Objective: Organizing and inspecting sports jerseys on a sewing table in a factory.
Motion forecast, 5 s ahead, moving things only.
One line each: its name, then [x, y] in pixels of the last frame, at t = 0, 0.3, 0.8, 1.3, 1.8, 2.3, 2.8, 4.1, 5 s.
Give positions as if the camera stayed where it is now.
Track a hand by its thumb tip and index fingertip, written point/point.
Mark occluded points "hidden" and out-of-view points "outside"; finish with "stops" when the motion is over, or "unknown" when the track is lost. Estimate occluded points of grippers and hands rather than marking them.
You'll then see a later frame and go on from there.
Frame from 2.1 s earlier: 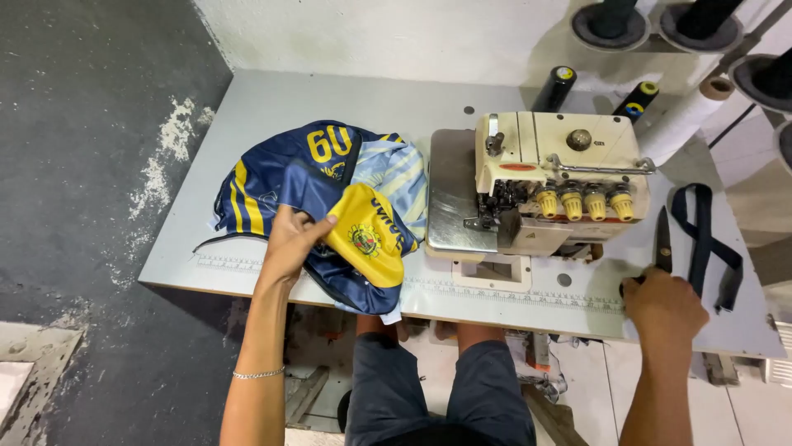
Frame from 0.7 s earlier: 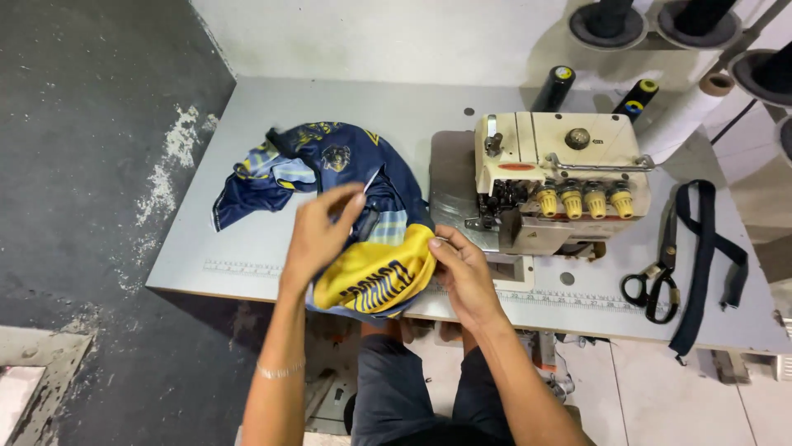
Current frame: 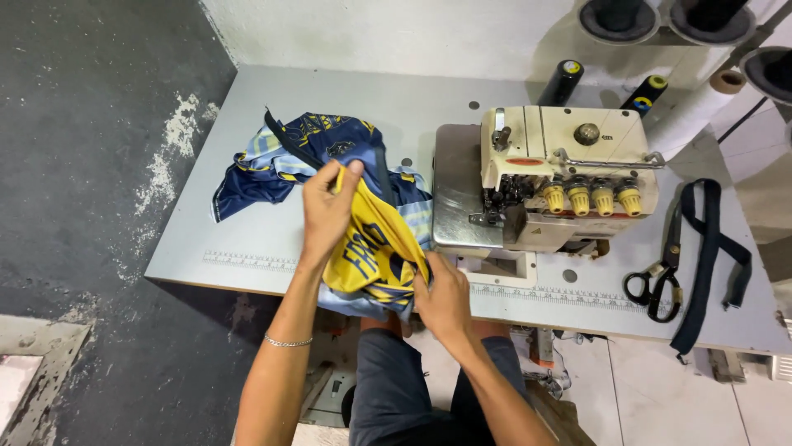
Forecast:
yellow and navy sports jersey: [353, 229] [322, 185] [341, 249] [350, 266] [343, 273] [352, 269] [351, 263] [350, 277] [353, 248]
left hand: [359, 162]/[362, 181] [234, 64]/[226, 114] [335, 101]/[320, 93] [387, 236]/[381, 210] [399, 278]/[388, 236] [387, 245]/[372, 214] [372, 209]/[369, 184] [305, 249]/[288, 226] [338, 219]/[310, 193]
right hand: [418, 276]/[418, 263] [409, 283]/[402, 268] [470, 261]/[458, 274] [509, 292]/[514, 306] [426, 307]/[436, 283] [443, 297]/[447, 280] [432, 287]/[435, 276] [475, 294]/[480, 300] [391, 292]/[389, 275]

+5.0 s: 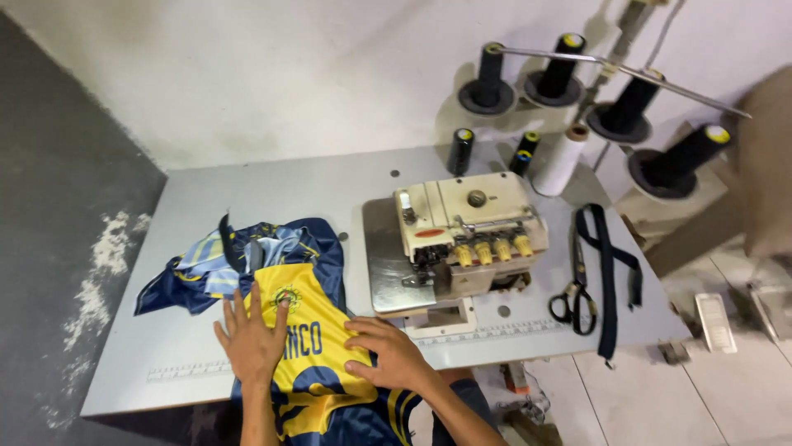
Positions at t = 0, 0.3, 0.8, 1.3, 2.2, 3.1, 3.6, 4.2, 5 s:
yellow and navy sports jersey: [297, 334] [305, 318] [309, 331] stops
cream sewing machine front cover: [470, 280] [470, 280] [470, 280] [470, 280] [470, 280] [470, 280] [475, 277] [475, 279] [475, 302]
right hand: [346, 365]/[342, 348] [355, 344]/[351, 335] [351, 340]/[348, 338] [354, 344]/[350, 339] [356, 346]/[351, 341] [386, 339]/[384, 330] [441, 282]/[523, 249] [451, 280]/[513, 251] [461, 305]/[522, 273]

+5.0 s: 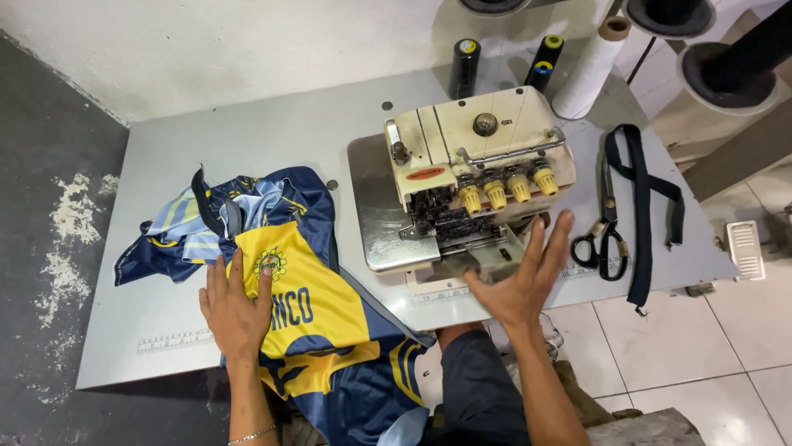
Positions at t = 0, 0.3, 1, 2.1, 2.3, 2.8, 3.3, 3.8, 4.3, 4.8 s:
yellow and navy sports jersey: [291, 304] [291, 304] [291, 304] [204, 279] [189, 226] [222, 244] stops
cream sewing machine front cover: [485, 254] [475, 275] [471, 269] stops
shiny metal cloth plate: [380, 206] [380, 206] [380, 206] [380, 206] [380, 206] [363, 204] [327, 177] stops
left hand: [267, 269]/[239, 253] [267, 269]/[239, 254] [285, 278]/[269, 260] [71, 176]/[77, 163] [215, 125]/[130, 81] [319, 241]/[319, 208] [306, 243]/[305, 220] [375, 236]/[381, 233] [375, 234]/[379, 237] [243, 284]/[253, 294]
right hand: [469, 257]/[542, 218] [453, 309]/[484, 239] [438, 264]/[434, 257] [422, 295]/[428, 259] stops

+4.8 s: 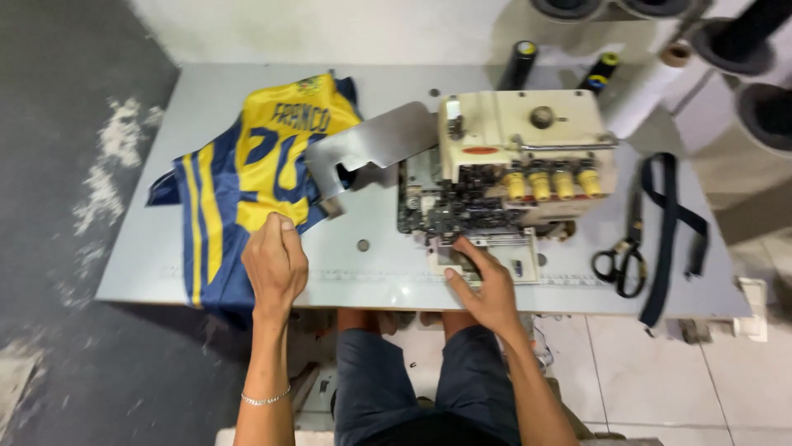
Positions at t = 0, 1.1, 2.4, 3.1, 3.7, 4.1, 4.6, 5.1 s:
black-handled screwdriver: hidden outside outside [448, 314] [552, 249] [547, 249] [539, 246] [526, 233]
left hand: [284, 223]/[290, 235] [368, 239]/[373, 224] outside [411, 287]/[431, 287] [353, 229]/[359, 220] [427, 231]/[425, 208] [446, 233]/[442, 214] [438, 219]/[448, 209]
right hand: [447, 273]/[459, 238] [443, 241]/[458, 245] [447, 237]/[459, 241] [447, 326]/[446, 291] [545, 249]/[555, 236] [533, 239]/[543, 239] [526, 242]/[533, 238] [522, 240]/[518, 238]

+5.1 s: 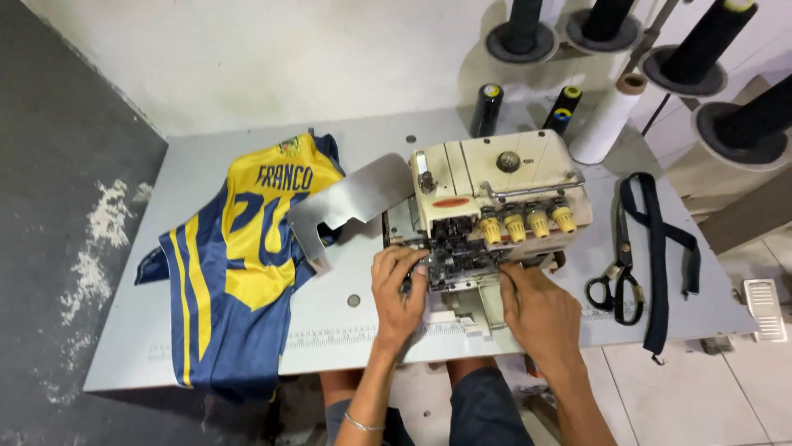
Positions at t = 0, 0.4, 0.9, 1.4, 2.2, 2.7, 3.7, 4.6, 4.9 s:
black-handled screwdriver: [505, 273] [500, 278] [499, 277] [515, 296] [514, 292] [513, 286] [487, 300] [497, 303] [488, 295]
left hand: [420, 266]/[429, 253] [425, 275]/[420, 252] [394, 273]/[384, 252] [401, 281]/[398, 267] [397, 280]/[396, 268] [396, 278]/[396, 267] [395, 279]/[396, 268] [367, 277]/[370, 262] [366, 275]/[367, 261]
right hand: [506, 277]/[502, 274] [499, 282]/[494, 273] [494, 274]/[492, 268] [512, 292]/[509, 280] [515, 299]/[510, 277] [512, 288]/[525, 281] [486, 299]/[496, 298] [490, 297]/[500, 297] [490, 288]/[501, 286]

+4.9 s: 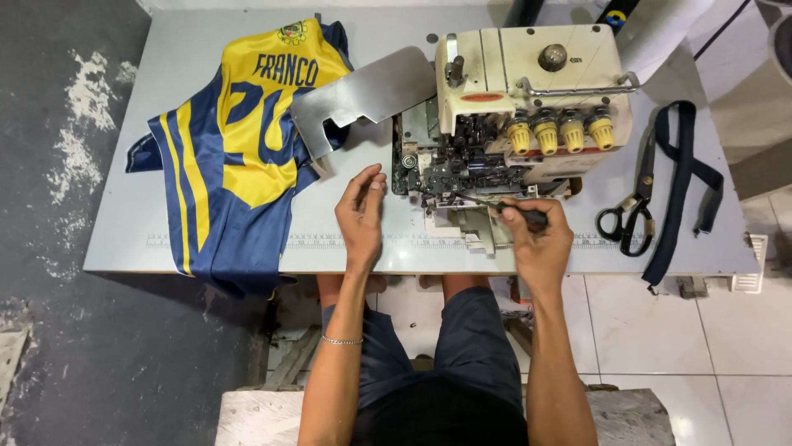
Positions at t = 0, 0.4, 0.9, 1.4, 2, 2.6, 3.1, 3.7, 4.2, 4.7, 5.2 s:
black-handled screwdriver: [507, 211] [507, 197] [507, 189] [517, 201] [513, 212] [502, 225] [531, 235] [532, 224] [530, 226] [533, 219] [538, 222]
pale yellow fabric scrap strip: hidden hidden hidden hidden hidden hidden hidden [366, 168] [386, 180] [406, 252] hidden
left hand: [376, 182]/[379, 167] [362, 186]/[360, 166] [400, 207]/[391, 199] [442, 231]/[441, 218] [443, 234]/[442, 226] [395, 189]/[397, 172] [398, 192]/[393, 165] [360, 177]/[354, 181] [417, 210]/[381, 148] [394, 332]/[416, 305] [394, 261]/[377, 288]
right hand: [506, 208]/[518, 207] [514, 192]/[521, 188] [517, 183]/[523, 179] [530, 195]/[536, 195] [529, 205]/[532, 205] [519, 218]/[523, 215] [554, 228]/[560, 224] [548, 213]/[556, 213] [545, 215]/[554, 215] [549, 208]/[558, 207] [563, 210]/[573, 209]

